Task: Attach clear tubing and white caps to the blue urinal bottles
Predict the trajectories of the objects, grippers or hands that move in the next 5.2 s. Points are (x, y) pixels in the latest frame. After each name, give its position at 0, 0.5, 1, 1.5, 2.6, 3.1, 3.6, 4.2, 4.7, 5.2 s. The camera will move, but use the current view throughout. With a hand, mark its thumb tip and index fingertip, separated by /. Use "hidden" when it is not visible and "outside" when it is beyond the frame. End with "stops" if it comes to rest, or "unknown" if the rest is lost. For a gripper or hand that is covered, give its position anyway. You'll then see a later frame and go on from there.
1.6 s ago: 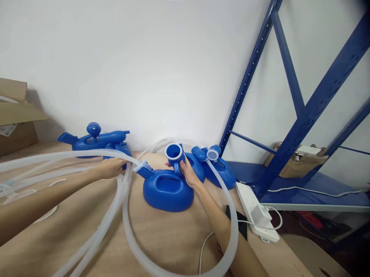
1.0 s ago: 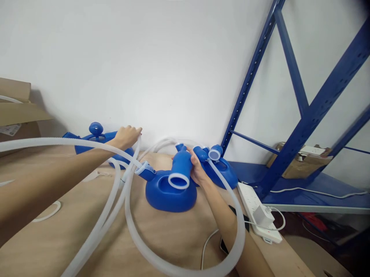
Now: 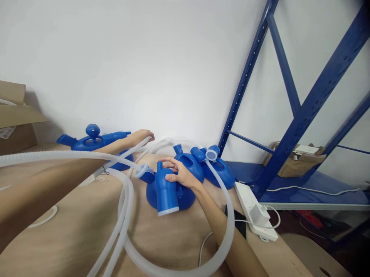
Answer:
blue funnel receiver with white rim: (166, 191) (169, 193) (177, 190) (177, 193) (178, 186) (182, 185) (181, 187) (183, 186) (172, 189) (169, 166)
clear corrugated tube: (75, 155) (80, 147) (79, 165) (78, 168) (81, 163) (90, 171) (82, 170) (83, 171) (85, 175) (84, 176)
left hand: (152, 138)/(153, 140) (145, 117)/(148, 115) (144, 133)/(152, 131) (144, 137)/(150, 133) (146, 140)/(153, 138) (164, 158)/(166, 159) (160, 162)/(164, 161) (164, 166)/(166, 166) (166, 172)/(170, 168) (160, 150)/(160, 152)
right hand: (163, 177)/(158, 162) (166, 180)/(159, 165) (178, 176)/(170, 149) (178, 180)/(160, 165) (181, 172)/(168, 159) (178, 167)/(169, 153) (176, 169)/(165, 159) (176, 161)/(167, 153) (166, 159)/(170, 157) (186, 151)/(182, 142)

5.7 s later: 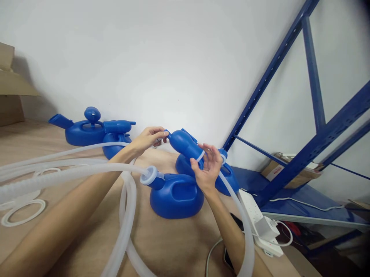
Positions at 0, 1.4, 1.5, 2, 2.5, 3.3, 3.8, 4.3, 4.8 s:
blue funnel receiver with white rim: (185, 145) (203, 151) (200, 152) (199, 156) (198, 161) (200, 155) (199, 160) (203, 157) (204, 158)
clear corrugated tube: (81, 170) (86, 159) (88, 151) (94, 123) (100, 98) (87, 105) (87, 109) (92, 96) (97, 92)
left hand: (170, 133)/(168, 139) (176, 147)/(179, 142) (177, 146)/(178, 141) (179, 146)/(172, 154) (184, 156)/(173, 162) (177, 154)/(177, 155) (177, 166)/(178, 164) (180, 159)/(174, 162) (181, 163)/(174, 166)
right hand: (191, 159)/(208, 145) (208, 144)/(216, 145) (207, 143)/(213, 146) (200, 147)/(208, 150) (196, 156)/(207, 156) (203, 147)/(209, 149) (204, 149)/(207, 150) (208, 146)/(213, 149) (209, 147)/(213, 149)

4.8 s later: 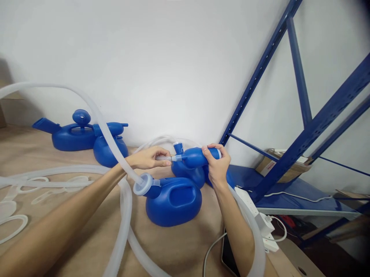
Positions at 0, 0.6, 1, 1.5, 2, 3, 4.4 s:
blue funnel receiver with white rim: (199, 158) (198, 158) (195, 158) (196, 157) (195, 156) (198, 156) (189, 159)
clear corrugated tube: (81, 93) (79, 113) (79, 105) (80, 98) (78, 103) (80, 100) (80, 126)
left hand: (175, 164)/(168, 167) (175, 160)/(169, 166) (176, 162)/(166, 163) (177, 162)/(172, 163) (176, 161)/(175, 155) (173, 158)/(173, 150) (167, 158)/(169, 153)
right hand: (203, 146)/(207, 148) (202, 146)/(206, 149) (200, 147)/(204, 149) (201, 148)/(205, 150) (201, 147)/(205, 150) (204, 146)/(207, 149) (194, 149)/(197, 153)

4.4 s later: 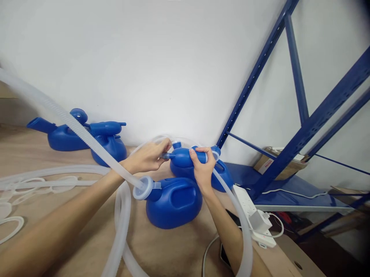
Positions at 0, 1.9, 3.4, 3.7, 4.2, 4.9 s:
blue funnel receiver with white rim: (187, 158) (187, 150) (213, 142) (199, 145) (191, 155) (189, 157)
clear corrugated tube: (75, 125) (66, 105) (114, 119) (115, 118) (114, 123) (111, 112)
translucent white cap with strap: (64, 185) (64, 185) (40, 192) (70, 181) hidden (214, 165)
left hand: (165, 157)/(167, 152) (159, 143)/(156, 135) (42, 194)/(34, 198) (70, 183)/(79, 168) (196, 156)/(197, 151) (196, 166)/(207, 143)
right hand: (192, 148)/(196, 152) (198, 147)/(189, 153) (199, 147)/(215, 128) (194, 152)/(201, 129) (188, 160)/(188, 136) (191, 164)/(185, 138)

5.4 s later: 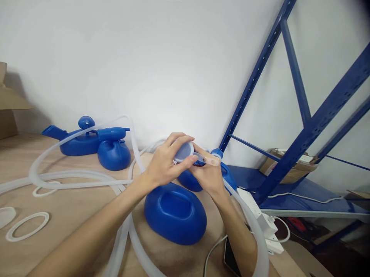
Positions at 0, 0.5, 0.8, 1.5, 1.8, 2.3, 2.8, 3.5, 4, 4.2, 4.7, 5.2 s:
blue funnel receiver with white rim: (186, 154) (179, 154) (170, 147) (176, 151) (180, 154) (178, 153) (179, 154) (186, 161) (191, 158) (189, 159) (191, 159) (187, 166)
translucent white cap with strap: (183, 152) (175, 156) (164, 147) (172, 151) (175, 153) (174, 151) (174, 152) (182, 161) (187, 156) (186, 158) (189, 158) (185, 169)
left hand: (196, 157)/(197, 141) (185, 159)/(190, 143) (174, 147)/(180, 135) (189, 152)/(180, 138) (189, 165)/(182, 146) (192, 157)/(179, 145) (187, 161)/(184, 141) (198, 167)/(195, 137) (185, 152)/(191, 144) (186, 155)/(195, 156) (190, 157)/(193, 153) (193, 155)/(191, 159)
right hand: (184, 159)/(184, 141) (176, 167)/(182, 140) (206, 152)/(186, 148) (211, 147)/(183, 144) (214, 154)/(181, 146) (208, 154)/(184, 146) (209, 156)/(181, 150) (194, 171)/(187, 151) (192, 160)/(191, 148) (187, 165)/(190, 152) (192, 161)/(191, 151) (187, 163)/(185, 158)

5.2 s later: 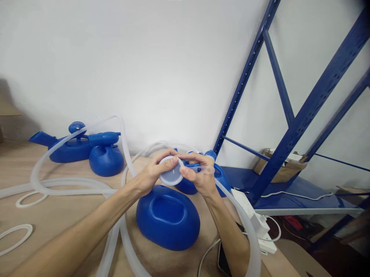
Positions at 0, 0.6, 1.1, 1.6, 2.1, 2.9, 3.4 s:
blue funnel receiver with white rim: (176, 168) (165, 160) (167, 161) (169, 163) stops
translucent white cap with strap: (172, 170) (158, 159) (160, 159) (163, 161) (165, 162) stops
left hand: (180, 156)/(181, 161) (177, 154)/(174, 144) (176, 160)/(175, 155) (174, 163)/(174, 158) (174, 162)/(173, 157) (178, 161)/(184, 157) (176, 162)/(174, 164)
right hand: (176, 165)/(175, 160) (187, 160)/(171, 145) (180, 167)/(171, 147) (179, 163)/(173, 158) (181, 165)/(173, 162) (182, 164)/(183, 158) (181, 167)/(187, 167)

